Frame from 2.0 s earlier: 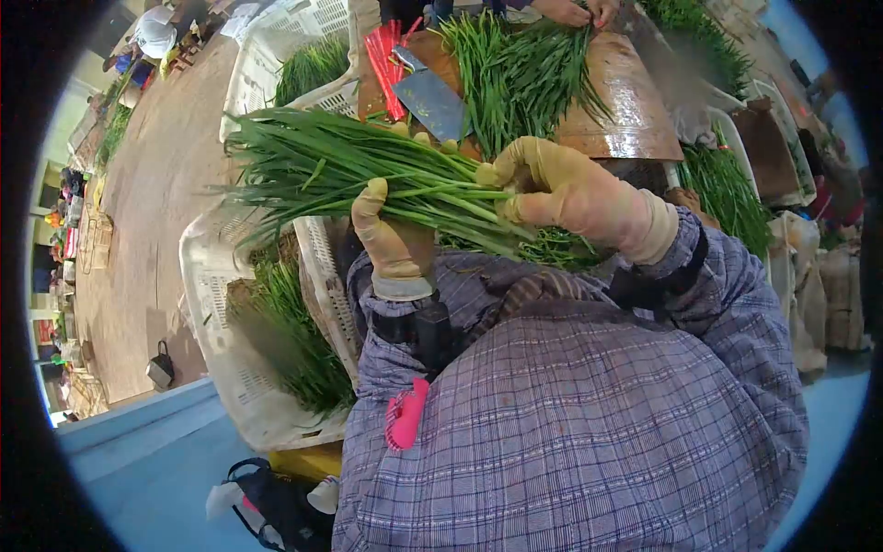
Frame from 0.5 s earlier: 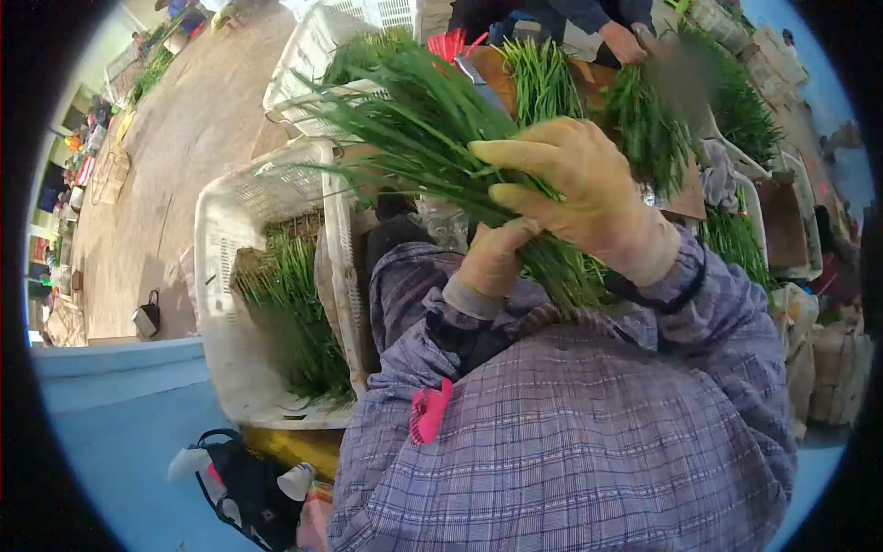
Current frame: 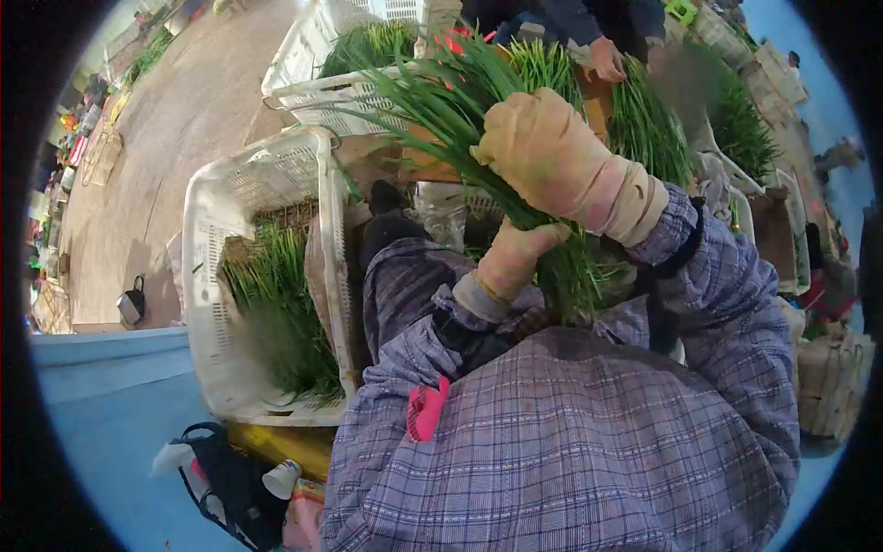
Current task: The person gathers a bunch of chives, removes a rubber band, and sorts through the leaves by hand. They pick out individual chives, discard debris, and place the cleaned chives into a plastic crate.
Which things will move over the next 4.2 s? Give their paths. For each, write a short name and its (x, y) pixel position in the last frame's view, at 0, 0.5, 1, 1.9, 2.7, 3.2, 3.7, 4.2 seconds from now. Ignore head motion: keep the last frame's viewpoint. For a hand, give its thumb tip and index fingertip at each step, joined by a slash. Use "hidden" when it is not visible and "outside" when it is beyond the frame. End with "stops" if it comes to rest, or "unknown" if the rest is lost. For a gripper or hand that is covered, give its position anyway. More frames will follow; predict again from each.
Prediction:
bunch of green chives: (486, 155) (498, 165) (496, 167) (473, 177) (459, 185) (484, 192) (502, 206) (493, 192)
left hand: (563, 229)/(566, 200) (557, 230)/(570, 199) (554, 231)/(566, 202) (499, 202)/(531, 178) (460, 196)/(504, 165) (486, 199)/(517, 146) (466, 212)/(527, 163) (494, 209)/(529, 156)
right hand: (506, 147)/(501, 135) (566, 141)/(563, 115) (564, 153)/(555, 145) (728, 155)/(696, 134) (626, 170)/(619, 159) (549, 247)/(538, 215) (568, 249)/(545, 247) (564, 269)/(556, 236)

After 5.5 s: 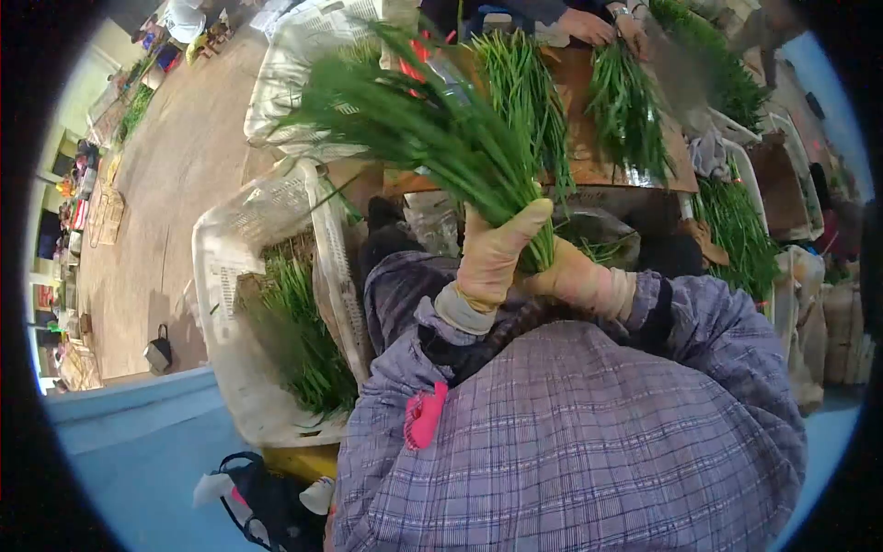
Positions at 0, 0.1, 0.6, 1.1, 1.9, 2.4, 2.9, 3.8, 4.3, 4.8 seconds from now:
bunch of green chives: (453, 141) (484, 125) (555, 132) (542, 140) (547, 137) (540, 147) (552, 143) (482, 195) (488, 201) (488, 200)
left hand: (545, 214)/(515, 164) (555, 218)/(517, 153) (513, 189)/(500, 167) (517, 163)/(509, 144) (489, 204)/(492, 196) (470, 191)/(462, 180) (428, 211)/(427, 201) (461, 197)/(482, 176) (461, 202)/(486, 179) (440, 230)/(499, 149)
right hand: (510, 278)/(496, 236) (535, 279)/(506, 249) (600, 264)/(541, 246) (579, 287)/(538, 256) (567, 257)/(538, 222) (571, 264)/(534, 238) (581, 249)/(537, 227) (551, 250)/(520, 247) (552, 240)/(526, 228) (536, 260)/(530, 214)

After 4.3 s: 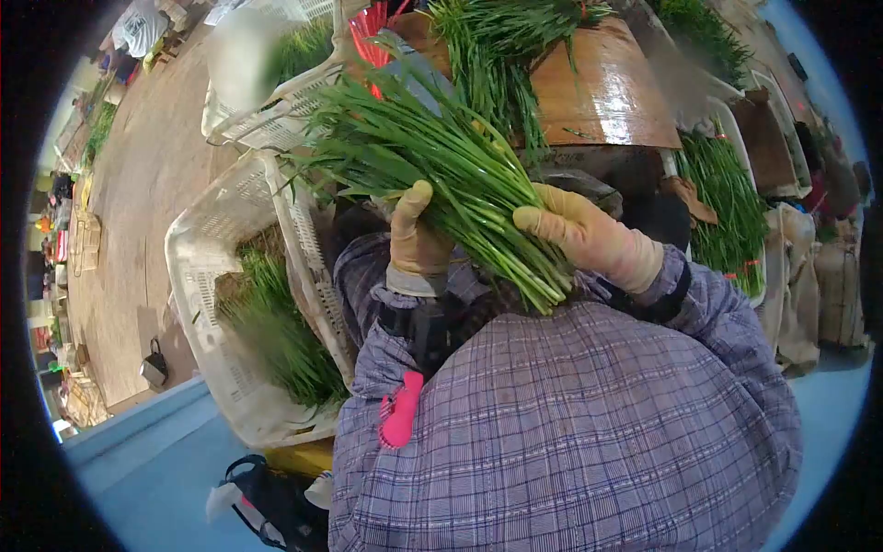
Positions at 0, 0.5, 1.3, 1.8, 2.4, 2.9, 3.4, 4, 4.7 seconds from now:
left hand: (416, 181)/(446, 151) (388, 222)/(454, 118) (406, 200)/(469, 125) (415, 207)/(465, 141) (400, 209)/(448, 154) (408, 201)/(466, 127) (402, 203)/(461, 145) (409, 205)/(460, 158) (397, 199)/(462, 155)
right hand: (522, 215)/(493, 202) (505, 239)/(497, 186) (524, 213)/(502, 222) (512, 203)/(506, 155) (541, 165)/(523, 150) (519, 195)/(513, 194) (514, 225)/(500, 176) (503, 216)/(511, 181) (523, 192)/(519, 171)

